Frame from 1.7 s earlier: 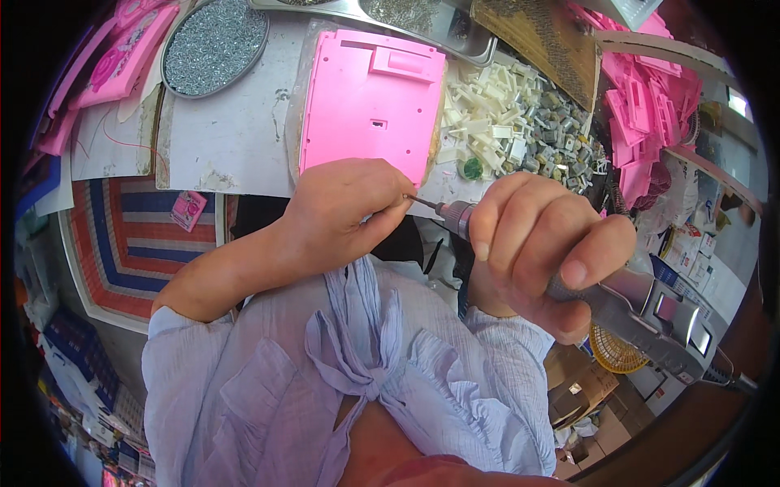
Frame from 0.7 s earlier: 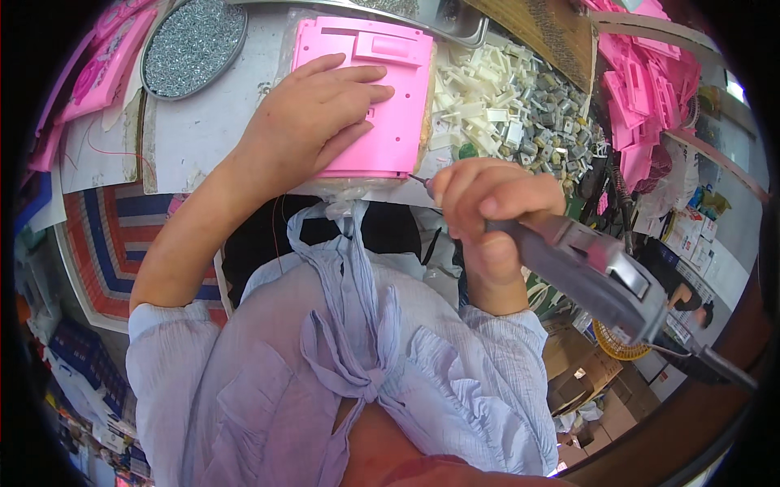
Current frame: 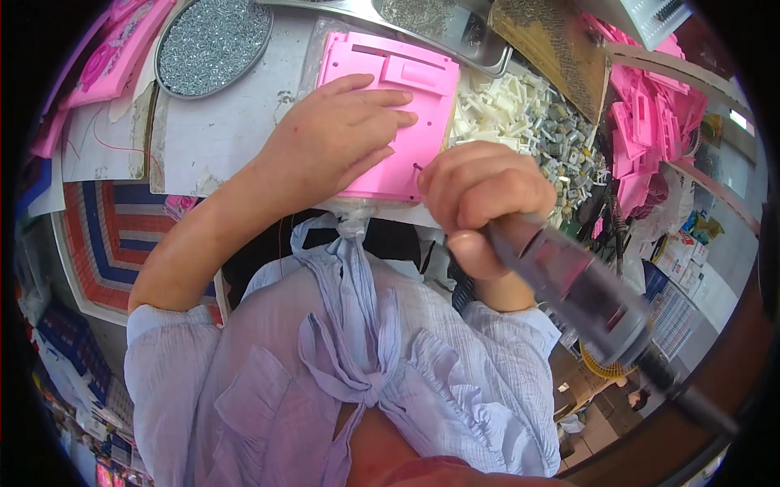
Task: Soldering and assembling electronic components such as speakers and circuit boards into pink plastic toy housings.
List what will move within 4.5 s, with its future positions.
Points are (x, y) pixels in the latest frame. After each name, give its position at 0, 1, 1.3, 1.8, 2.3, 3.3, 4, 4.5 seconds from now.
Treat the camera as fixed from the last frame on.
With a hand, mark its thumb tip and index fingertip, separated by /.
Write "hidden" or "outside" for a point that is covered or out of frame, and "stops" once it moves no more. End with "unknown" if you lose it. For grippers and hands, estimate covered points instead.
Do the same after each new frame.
grey electric screwdriver: (561, 278) (618, 49) (664, 220) (570, 54) outside (508, 109) (287, 256) (306, 341)
closed pink toy housing: (384, 118) (382, 116) (365, 112) stops
left hand: (385, 149)/(409, 124) (387, 153)/(401, 134) (372, 135)/(385, 126) (333, 124)/(324, 103) (229, 44)/(223, 45) (318, 132)/(304, 117) (280, 145)/(262, 145) (316, 171)/(305, 159)
right hand: (458, 239)/(481, 215) (542, 40)/(537, 9) (654, 292)/(641, 161) (529, 139)/(439, 17) outside (485, 205)/(342, 25) (264, 192)/(287, 169) (326, 298)/(317, 196)

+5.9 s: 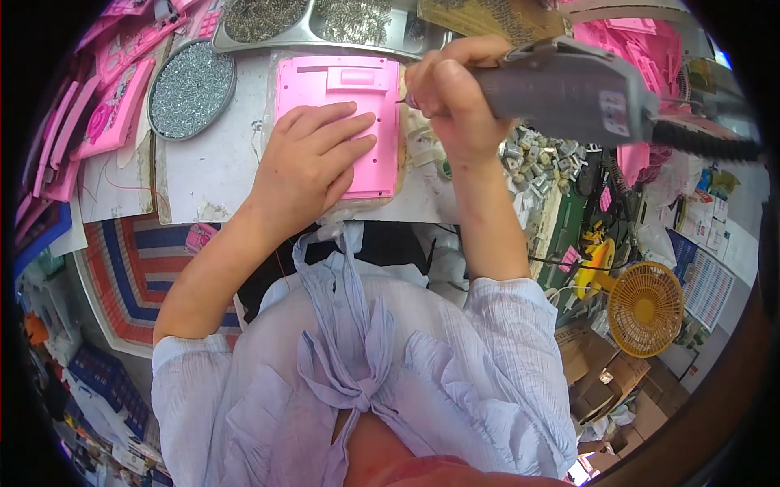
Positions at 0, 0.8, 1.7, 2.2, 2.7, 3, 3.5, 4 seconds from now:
grey electric screwdriver: (542, 91) (665, 193) (593, 81) outside stops
closed pink toy housing: (338, 127) (276, 166) hidden hidden hidden hidden hidden hidden
open pink housing with circuit board: hidden hidden hidden hidden (340, 91) (357, 131) (343, 126) (336, 129)
left hand: (346, 161)/(366, 140) (274, 148)/(243, 117) unknown
right hand: (446, 64)/(439, 57) (672, 251)/(673, 200) (522, 82)/outside (485, 202)/(573, 96) (414, 79)/(399, 67) (405, 99)/(390, 96) (384, 98)/(410, 99) (416, 195)/(411, 186)

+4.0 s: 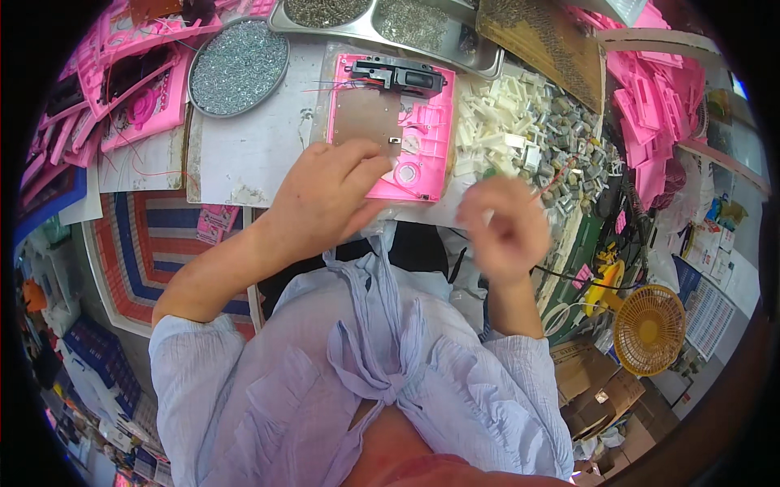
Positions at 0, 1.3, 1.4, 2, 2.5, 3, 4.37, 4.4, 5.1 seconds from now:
left hand: (383, 200)/(390, 178) (334, 206)/(334, 194) (335, 206)/(336, 194) (334, 214)/(333, 202) (331, 206)/(331, 194) (332, 202)/(330, 190) (455, 40)/(448, 28) (453, 39)/(449, 26) (445, 21)/(442, 17)
right hand: (466, 203)/(465, 194) (463, 140)/(467, 127) (577, 60)/(578, 57) unknown

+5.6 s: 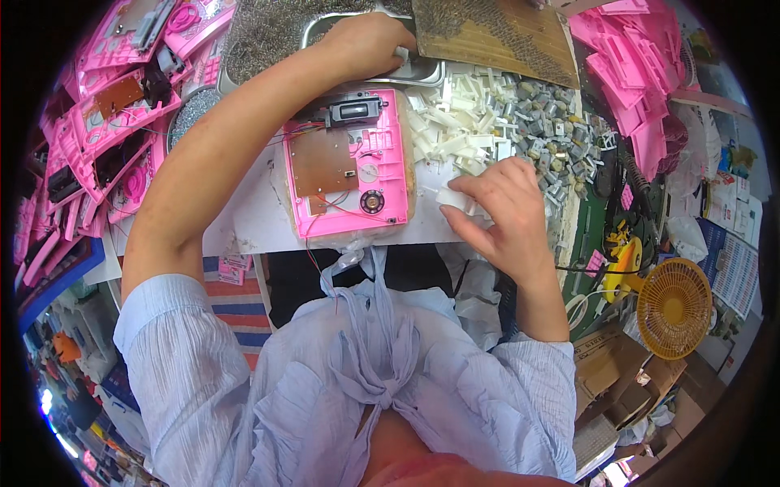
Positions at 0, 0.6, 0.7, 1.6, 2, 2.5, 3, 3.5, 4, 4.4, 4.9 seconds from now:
white plastic latch: (455, 200) (429, 208) (404, 228) (459, 225) (457, 221) (407, 176) (384, 171) (374, 171) (382, 172) stops
small silver-grey button piece: hidden hidden hidden hidden hidden hidden hidden hidden hidden (475, 152) (488, 209)
left hand: (398, 58)/(400, 51) (351, 191)/(351, 190) (350, 229)/(358, 224) (385, 161)/(382, 152) (390, 182)/(381, 177) (351, 153)/(344, 152) (353, 161)/(346, 156) (354, 163)/(347, 159) (349, 166)/(351, 158) (462, 178)/(461, 152) (497, 104)/(482, 98)
right hand: (451, 208)/(460, 189) (431, 225)/(437, 196) (409, 243)/(407, 214) (447, 246)/(451, 212) (448, 242)/(453, 208) (414, 188)/(419, 165) (399, 184)/(391, 160) (381, 186)/(378, 170) (535, 128)/(550, 124) (479, 166)/(481, 142) (496, 236)/(508, 225)

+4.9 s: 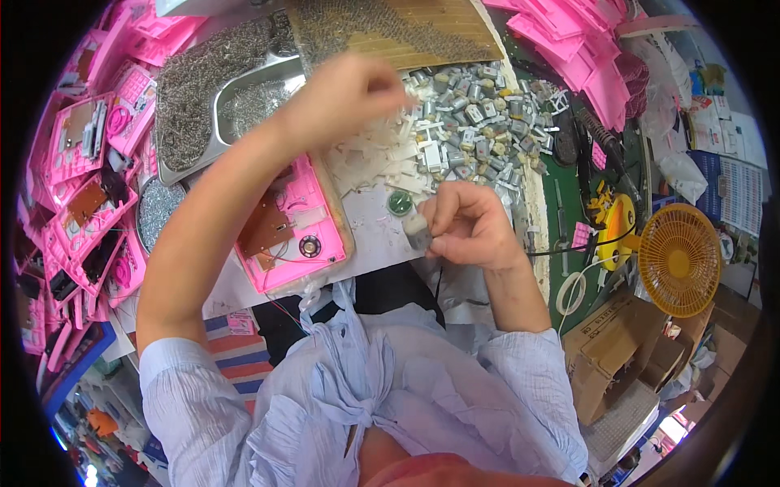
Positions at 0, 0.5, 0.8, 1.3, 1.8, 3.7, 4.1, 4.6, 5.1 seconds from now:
small silver-grey button piece: (416, 225) (448, 229) (450, 225) (411, 198) (413, 196) (326, 277) (322, 274) (335, 236) (317, 187)
left hand: (404, 111)/(392, 109) (409, 49)/(394, 43) (399, 41)/(392, 39) (427, 48)/(422, 45) (303, 266)/(305, 255) (318, 284)/(305, 277) (311, 282)/(300, 276) (297, 214)/(286, 193) (293, 242)/(291, 228)
right hand: (431, 251)/(442, 235) (457, 248)/(470, 236) (460, 247)/(470, 235) (429, 208)/(418, 185) (423, 210)/(409, 184) (336, 289)/(317, 276) (339, 285)/(318, 276) (350, 245)/(334, 233) (329, 194)/(315, 174)

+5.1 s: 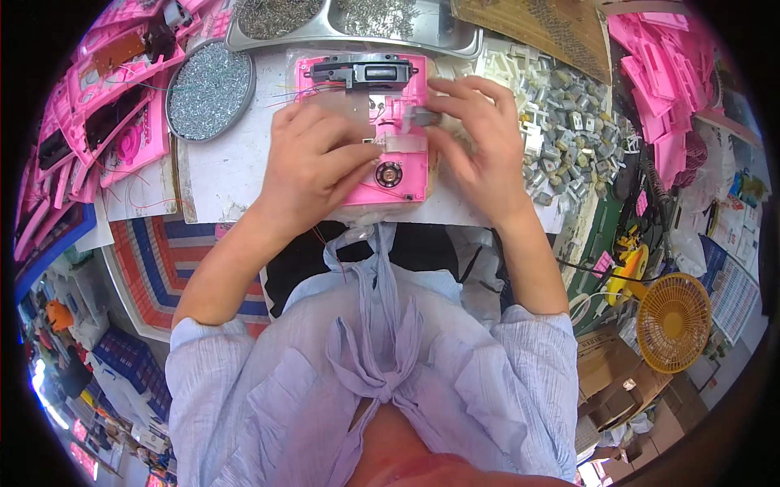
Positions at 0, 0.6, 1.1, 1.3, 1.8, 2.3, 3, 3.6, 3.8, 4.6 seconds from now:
left hand: (366, 165)/(375, 149) (375, 138)/(368, 129) (373, 157)/(375, 141) (308, 101)/(295, 79) (313, 123)/(309, 117) (310, 139)/(305, 99) (382, 112)/(384, 87) (398, 107)/(404, 93) (399, 113)/(406, 98) (397, 113)/(398, 103)
right hand: (430, 130)/(432, 104) (418, 120)/(420, 99) (449, 128)/(447, 109) (464, 129)/(461, 112) (355, 107)/(342, 94) (367, 110)/(361, 99) (412, 107)/(412, 97) (417, 108)/(423, 96) (417, 112)/(422, 100) (673, 232)/(665, 216)

